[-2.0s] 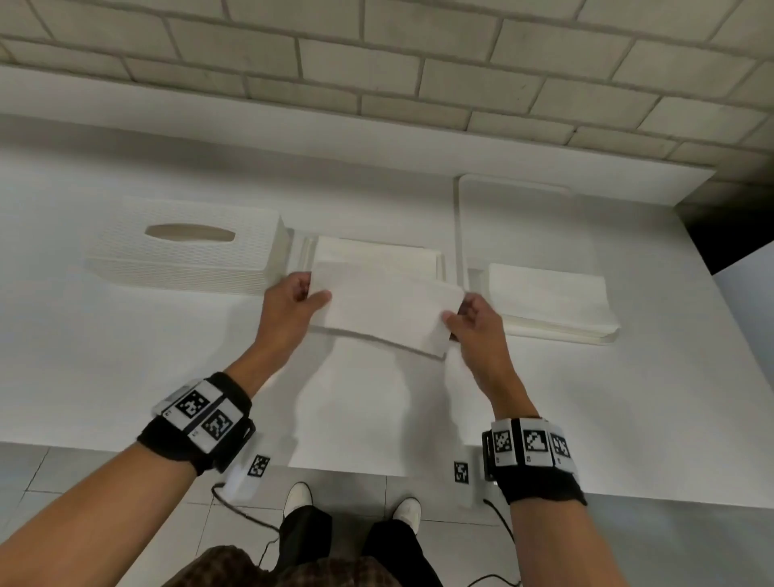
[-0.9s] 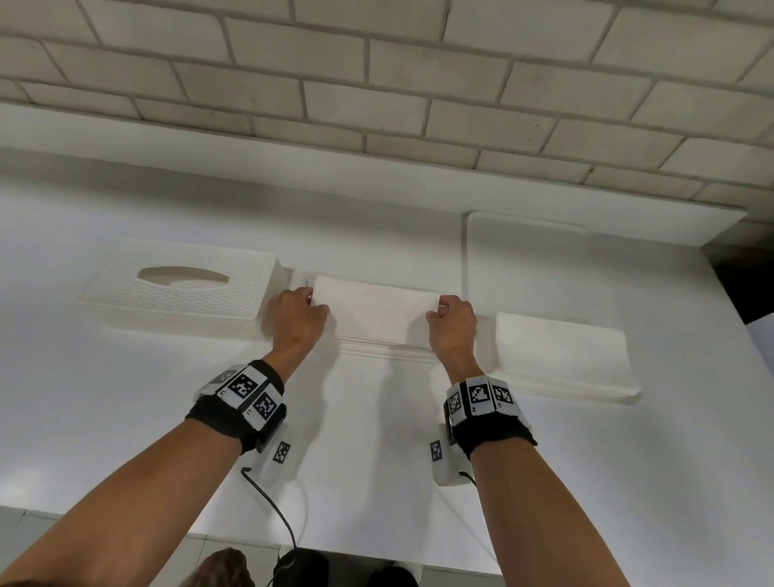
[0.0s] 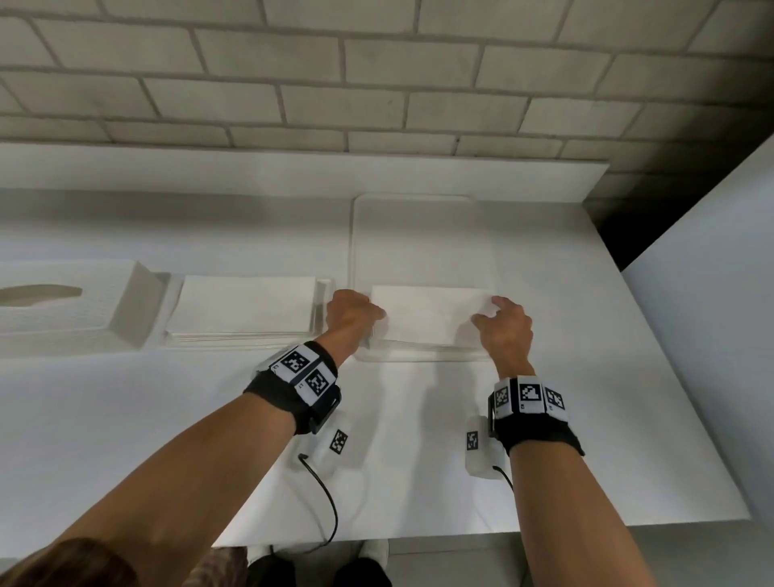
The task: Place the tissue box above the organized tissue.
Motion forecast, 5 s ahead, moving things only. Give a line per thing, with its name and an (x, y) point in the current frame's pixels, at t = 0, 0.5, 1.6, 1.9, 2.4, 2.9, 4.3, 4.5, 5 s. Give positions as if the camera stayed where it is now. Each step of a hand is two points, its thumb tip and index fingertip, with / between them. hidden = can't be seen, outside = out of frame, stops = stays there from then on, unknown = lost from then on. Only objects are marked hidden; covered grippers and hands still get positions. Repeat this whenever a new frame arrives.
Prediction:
white tissue stack: (429, 315) (443, 313) (218, 379) (217, 379) (216, 385) (220, 282) (238, 302) stops
left hand: (383, 313)/(374, 311) (419, 296)/(414, 294) (165, 387)/(178, 359) (162, 397)/(167, 364) (157, 381)/(159, 367) (170, 283)/(159, 278) (190, 270)/(187, 254) (337, 300)/(344, 292) (382, 324)/(379, 322)
right hand: (477, 316)/(494, 299) (479, 314)/(495, 299) (287, 381)/(284, 357) (286, 398)/(280, 362) (297, 386)/(288, 367) (295, 282)/(304, 271) (370, 271)/(365, 268) (479, 306)/(479, 300) (473, 338)/(491, 326)

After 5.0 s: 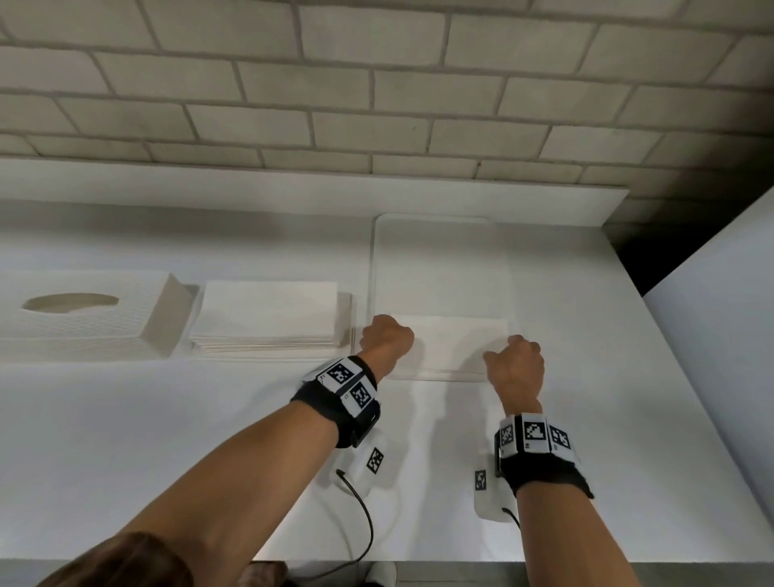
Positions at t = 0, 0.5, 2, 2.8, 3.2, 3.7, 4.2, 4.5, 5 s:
white tissue stack: (450, 345) (455, 333) (206, 397) (206, 309) (229, 296) (238, 303) (154, 303) stops
white slotted tissue box cover: (79, 315) (79, 315) (79, 315) (79, 315) (79, 315) (79, 315) (79, 315) (83, 316) (87, 258)
left hand: (402, 341)/(398, 339) (423, 325)/(424, 323) (181, 402)/(179, 371) (182, 309)/(177, 293) (206, 297)/(200, 285) (213, 310)/(216, 311) (82, 260)/(84, 252) outside outside
right hand: (491, 359)/(509, 347) (493, 342)/(505, 348) (299, 407)/(275, 386) (318, 310)/(323, 288) (326, 296)/(337, 281) (337, 312)/(327, 310) (250, 253)/(244, 252) (133, 289)/(161, 285) (128, 247)/(152, 219)

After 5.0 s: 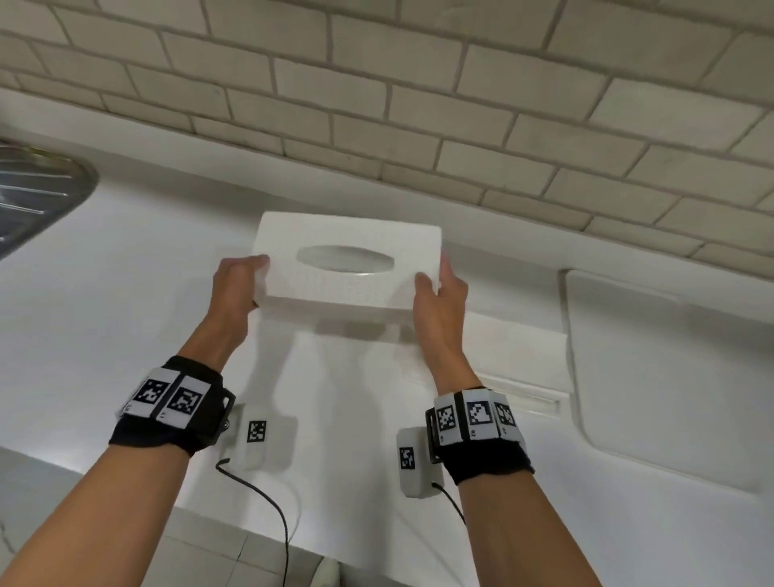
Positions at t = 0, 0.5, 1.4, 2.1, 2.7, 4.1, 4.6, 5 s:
white slotted tissue box cover: (348, 266) (551, 336) (510, 356) (505, 392) (499, 393) (502, 391) stops
left hand: (269, 261)/(274, 267) (472, 308)/(450, 302) (435, 336)/(434, 351) (429, 371)/(414, 371) (431, 334)/(413, 329) (423, 382)/(430, 369) (494, 381)/(496, 369) (498, 383)/(493, 369)
right hand: (425, 274)/(438, 250) (628, 361)/(620, 348) (575, 375)/(566, 366) (580, 427)/(576, 405) (590, 381)/(579, 377) (579, 428)/(565, 404) (515, 384)/(503, 379) (512, 380)/(502, 372)

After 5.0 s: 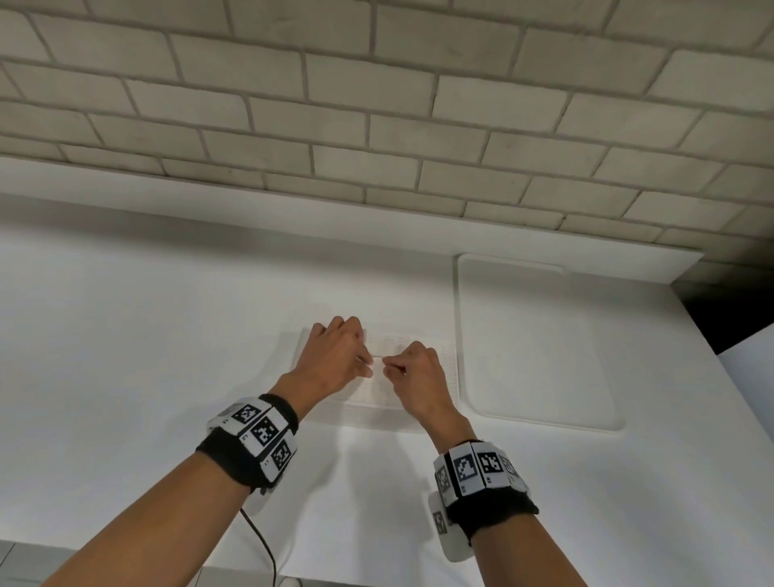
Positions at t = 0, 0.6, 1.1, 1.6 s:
single white tissue: hidden (374, 367) (376, 363) (380, 352)
left hand: (375, 367)/(374, 356) (357, 364)/(373, 364) (367, 364)/(371, 360) (352, 343)/(352, 330)
right hand: (389, 363)/(384, 357) (378, 363)/(377, 361) (383, 364)/(383, 363) (415, 346)/(414, 337)

